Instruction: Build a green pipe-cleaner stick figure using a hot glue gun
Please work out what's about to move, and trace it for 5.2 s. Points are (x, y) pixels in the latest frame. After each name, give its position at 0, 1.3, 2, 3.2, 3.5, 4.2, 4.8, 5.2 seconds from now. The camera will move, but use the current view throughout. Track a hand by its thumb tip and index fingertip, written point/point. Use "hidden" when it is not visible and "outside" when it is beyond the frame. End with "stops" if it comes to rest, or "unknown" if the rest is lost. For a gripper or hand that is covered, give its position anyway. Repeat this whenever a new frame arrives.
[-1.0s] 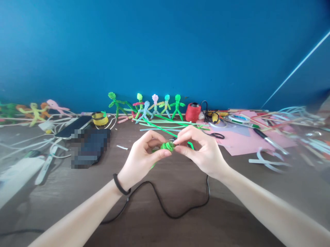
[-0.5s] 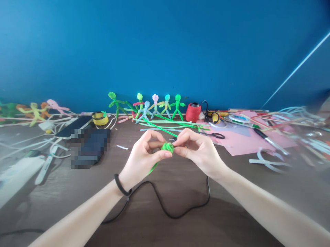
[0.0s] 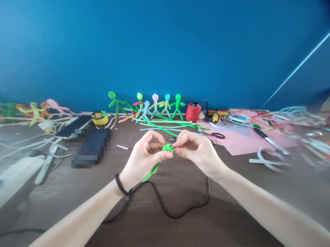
green pipe-cleaner figure with coiled head: (167, 149) (170, 152) (171, 156) stops
left hand: (177, 157)/(161, 145) (175, 152)/(168, 145) (173, 152)/(171, 145) stops
right hand: (173, 151)/(176, 149) (176, 149)/(181, 150) (176, 149)/(182, 144) (176, 151)/(171, 140) (176, 152)/(172, 144) stops

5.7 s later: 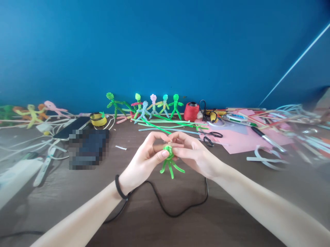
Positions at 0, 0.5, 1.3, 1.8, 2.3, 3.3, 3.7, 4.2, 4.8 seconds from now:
left hand: (169, 152)/(168, 142) (171, 153)/(171, 141) (169, 150)/(170, 141) (170, 152)/(171, 138) (172, 156)/(172, 141) (174, 161)/(175, 145) (175, 161)/(176, 148) (175, 162)/(175, 151) (176, 159)/(175, 155)
right hand: (171, 151)/(170, 143) (171, 152)/(169, 145) (175, 149)/(166, 142) (175, 150)/(173, 147) (176, 152)/(175, 147) (178, 156)/(176, 150) (179, 158)/(176, 150) (177, 156)/(177, 149) (176, 156)/(175, 144)

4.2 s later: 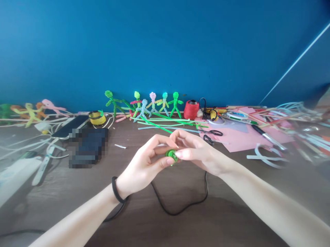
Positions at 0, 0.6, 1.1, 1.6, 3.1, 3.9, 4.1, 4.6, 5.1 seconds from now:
green pipe-cleaner figure with coiled head: (172, 156) (170, 156) (169, 155) (168, 154) (172, 159) (171, 160) (171, 160) (171, 159) (170, 164)
left hand: (174, 160)/(174, 149) (175, 158)/(174, 153) (174, 157)/(172, 150) (173, 156)/(171, 149) (174, 160)/(173, 156) (174, 162)/(173, 157) (174, 162)/(173, 158) (173, 159)/(173, 154) (166, 145)/(168, 145)
right hand: (176, 155)/(177, 148) (176, 154)/(175, 143) (180, 152)/(176, 146) (180, 154)/(182, 148) (184, 136)/(184, 143) (181, 146)/(184, 150) (188, 138)/(190, 142) (183, 142)/(179, 145) (197, 122)/(207, 133)

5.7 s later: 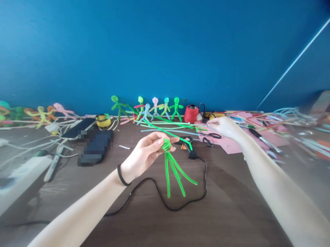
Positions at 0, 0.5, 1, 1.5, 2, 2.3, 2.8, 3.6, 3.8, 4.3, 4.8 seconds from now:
green pipe-cleaner figure with coiled head: (170, 161) (168, 155) (168, 156) (168, 156) (170, 153) (170, 153) (169, 151) (168, 155) (166, 156) (157, 153) (157, 152)
long green pipe cleaner with bent tip: (167, 133) (167, 133) (167, 133) (167, 133) (167, 133) (167, 133) (167, 133) (167, 133) (167, 133) (166, 130) (168, 126)
left hand: (165, 141)/(168, 142) (161, 137)/(164, 137) (163, 138)/(165, 138) (162, 136)/(165, 138) (166, 146)/(171, 133) (164, 146)/(169, 137) (164, 147)/(171, 140) (167, 148)/(174, 144) (166, 148)/(171, 147) (157, 141)/(160, 143) (157, 141)/(160, 143)
right hand: (210, 125)/(206, 125) (184, 134)/(179, 142) (164, 150)/(166, 161) (164, 149)/(166, 158) (164, 148)/(164, 154) (164, 151)/(162, 156) (165, 153)/(164, 160) (165, 147)/(162, 156) (163, 148)/(162, 161) (181, 137)/(183, 133) (183, 132)/(183, 132)

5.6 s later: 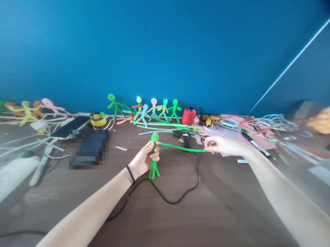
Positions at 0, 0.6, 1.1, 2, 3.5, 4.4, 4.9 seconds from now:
green pipe-cleaner figure with coiled head: (154, 154) (154, 153) (155, 153) (156, 154) (160, 166) (152, 153) (159, 164)
long green pipe cleaner with bent tip: (190, 150) (196, 161) (192, 160) (194, 160) (212, 157) (203, 155) (171, 155)
left hand: (156, 144)/(158, 145) (158, 143)/(160, 144) (159, 145)/(159, 147) (158, 143)/(158, 148) (170, 157)/(168, 163) (158, 141)/(155, 146) (170, 154)/(167, 161)
right hand: (206, 148)/(208, 151) (163, 151)/(164, 151) (164, 147)/(164, 149) (164, 148)/(165, 150) (165, 150)/(167, 153) (164, 145)/(165, 150) (171, 150)/(169, 152)

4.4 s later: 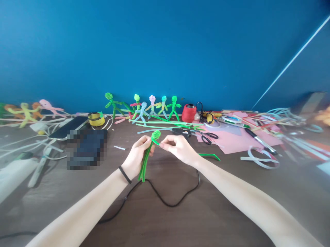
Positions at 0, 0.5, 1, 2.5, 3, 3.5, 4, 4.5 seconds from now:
green pipe-cleaner figure with coiled head: (148, 153) (154, 164) (157, 169) (149, 150) (152, 155) (157, 166) (155, 168) (154, 155)
long green pipe cleaner with bent tip: (201, 154) (167, 154) (199, 146) (159, 143) (164, 147) (167, 158) (195, 144) (196, 146)
left hand: (154, 140)/(151, 145) (166, 153)/(163, 161) (167, 159)/(168, 167) (154, 142)/(152, 142) (160, 148)/(160, 150) (169, 160)/(165, 159) (168, 159)/(160, 152) (160, 148)/(158, 146)
right hand: (160, 145)/(162, 149) (168, 149)/(167, 151) (162, 149)/(164, 154) (159, 145)/(163, 146) (164, 149)/(165, 149) (165, 150)/(166, 152) (162, 152)/(162, 156) (161, 148)/(159, 151)

